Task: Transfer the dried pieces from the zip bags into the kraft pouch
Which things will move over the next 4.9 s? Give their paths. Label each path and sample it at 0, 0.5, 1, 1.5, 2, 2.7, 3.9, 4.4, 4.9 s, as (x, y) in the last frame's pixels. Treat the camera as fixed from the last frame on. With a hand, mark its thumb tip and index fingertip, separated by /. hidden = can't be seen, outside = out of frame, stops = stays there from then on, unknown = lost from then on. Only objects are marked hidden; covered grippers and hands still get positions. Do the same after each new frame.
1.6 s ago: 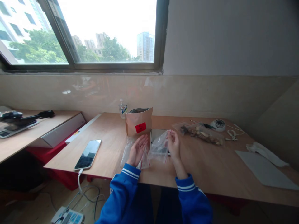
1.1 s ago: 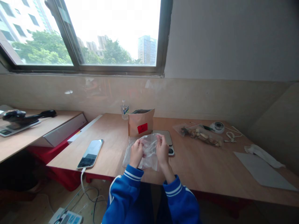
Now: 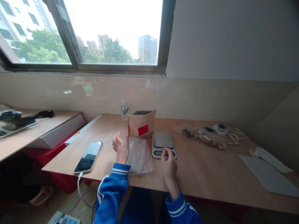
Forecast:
clear zip bag with dark dried pieces: (187, 133) (187, 131) (185, 138) (182, 164) (164, 151) (154, 160) (141, 147) (139, 147) (138, 148)
left hand: (128, 136)/(123, 133) (143, 151)/(141, 144) (140, 147)/(139, 146) (175, 163)/(173, 154) (174, 165)/(173, 158) (164, 159)/(163, 167) (136, 140)/(143, 139) (136, 141)/(143, 138) (134, 141)/(140, 137)
right hand: (165, 150)/(163, 149) (184, 138)/(185, 132) (188, 143)/(188, 144) (196, 153)/(196, 152) (172, 157)/(171, 156) (162, 165)/(161, 164) (153, 143)/(146, 140) (138, 146)/(134, 139) (139, 144)/(135, 143)

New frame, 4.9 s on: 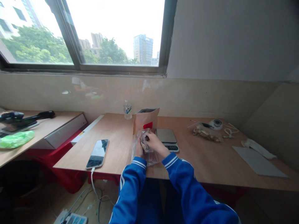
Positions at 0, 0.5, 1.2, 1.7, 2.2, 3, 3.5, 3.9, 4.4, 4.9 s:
dark dried slice: (147, 138) (149, 118) (146, 112) hidden hidden hidden hidden hidden hidden hidden
small dried piece: hidden hidden hidden hidden hidden hidden (148, 118) (149, 110) hidden hidden
right hand: (146, 140)/(142, 138) (150, 118)/(151, 116) (152, 112)/(147, 112) (165, 111)/(161, 108) (141, 145)/(138, 140) (143, 143)/(143, 140) (151, 119)/(148, 118) (153, 109)/(148, 110) (147, 137)/(144, 137) (144, 139)/(145, 139)

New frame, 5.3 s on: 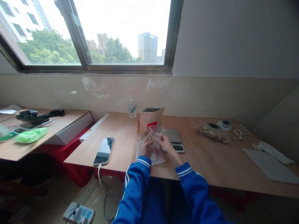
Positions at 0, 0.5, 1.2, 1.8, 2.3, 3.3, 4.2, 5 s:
clear zip bag with dark dried pieces: (156, 140) (155, 141) (154, 140) (152, 139) (152, 138) (172, 135) (152, 146) (147, 150)
brown dried strip: hidden hidden (158, 139) (160, 130) (150, 110) hidden hidden hidden
left hand: (152, 142)/(151, 134) (152, 139)/(151, 139) (149, 137)/(149, 136) (147, 138)/(148, 136) (146, 137)/(149, 136) (151, 136)/(154, 135) (145, 139)/(143, 141) (153, 152)/(152, 146)
right hand: (155, 137)/(154, 137) (152, 139)/(152, 136) (153, 137)/(153, 134) (162, 130)/(163, 127) (153, 109)/(149, 111) (180, 130)/(174, 133) (172, 146)/(171, 140) (206, 140)/(205, 138)

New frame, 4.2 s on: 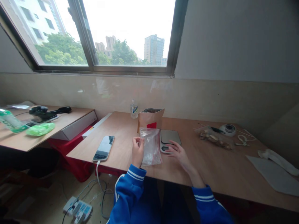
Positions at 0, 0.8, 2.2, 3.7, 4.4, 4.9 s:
clear zip bag with dark dried pieces: (150, 146) (144, 150) stops
clear zip bag with pale dried pieces: (218, 141) (215, 140) (159, 158) (167, 163) stops
left hand: (143, 138)/(141, 140) (151, 152)/(151, 147) (173, 165)/(171, 160) (155, 155)/(157, 149) (161, 159)/(162, 152) (159, 156)/(161, 151)
right hand: (170, 147)/(170, 141) (207, 144)/(206, 141) (169, 158)/(167, 157) (177, 156)/(180, 152) (169, 162)/(168, 150) (167, 161)/(168, 156)

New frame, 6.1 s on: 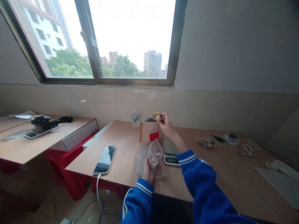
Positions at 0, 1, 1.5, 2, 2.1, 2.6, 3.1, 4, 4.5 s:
tan dried pieces: hidden hidden hidden hidden hidden (155, 161) (156, 160) (170, 142) (155, 120)
right hand: (158, 120)/(158, 118) (156, 156)/(155, 157) unknown

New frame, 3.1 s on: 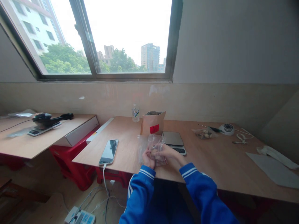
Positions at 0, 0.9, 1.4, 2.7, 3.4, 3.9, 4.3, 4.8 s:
clear zip bag with pale dried pieces: (157, 151) (156, 149) (156, 150) (158, 150) (159, 151) (160, 150) (167, 154) (191, 167)
tan dried pieces: (157, 150) (169, 134) (155, 114) hidden hidden hidden hidden hidden
small pale dried pieces: hidden hidden hidden (164, 150) (156, 113) hidden hidden hidden
left hand: (152, 152)/(151, 143) (151, 150)/(152, 143) (152, 150)/(152, 142) (152, 146)/(150, 142) (154, 147)/(153, 144) (154, 147)/(153, 143) (160, 149)/(158, 144) (187, 156)/(184, 154)
right hand: (153, 157)/(150, 149) (167, 133)/(168, 131) (155, 114)/(152, 113) (163, 152)/(162, 149) (156, 114)/(154, 111) (160, 114)/(156, 112) (172, 147)/(172, 147) (215, 157)/(198, 153)

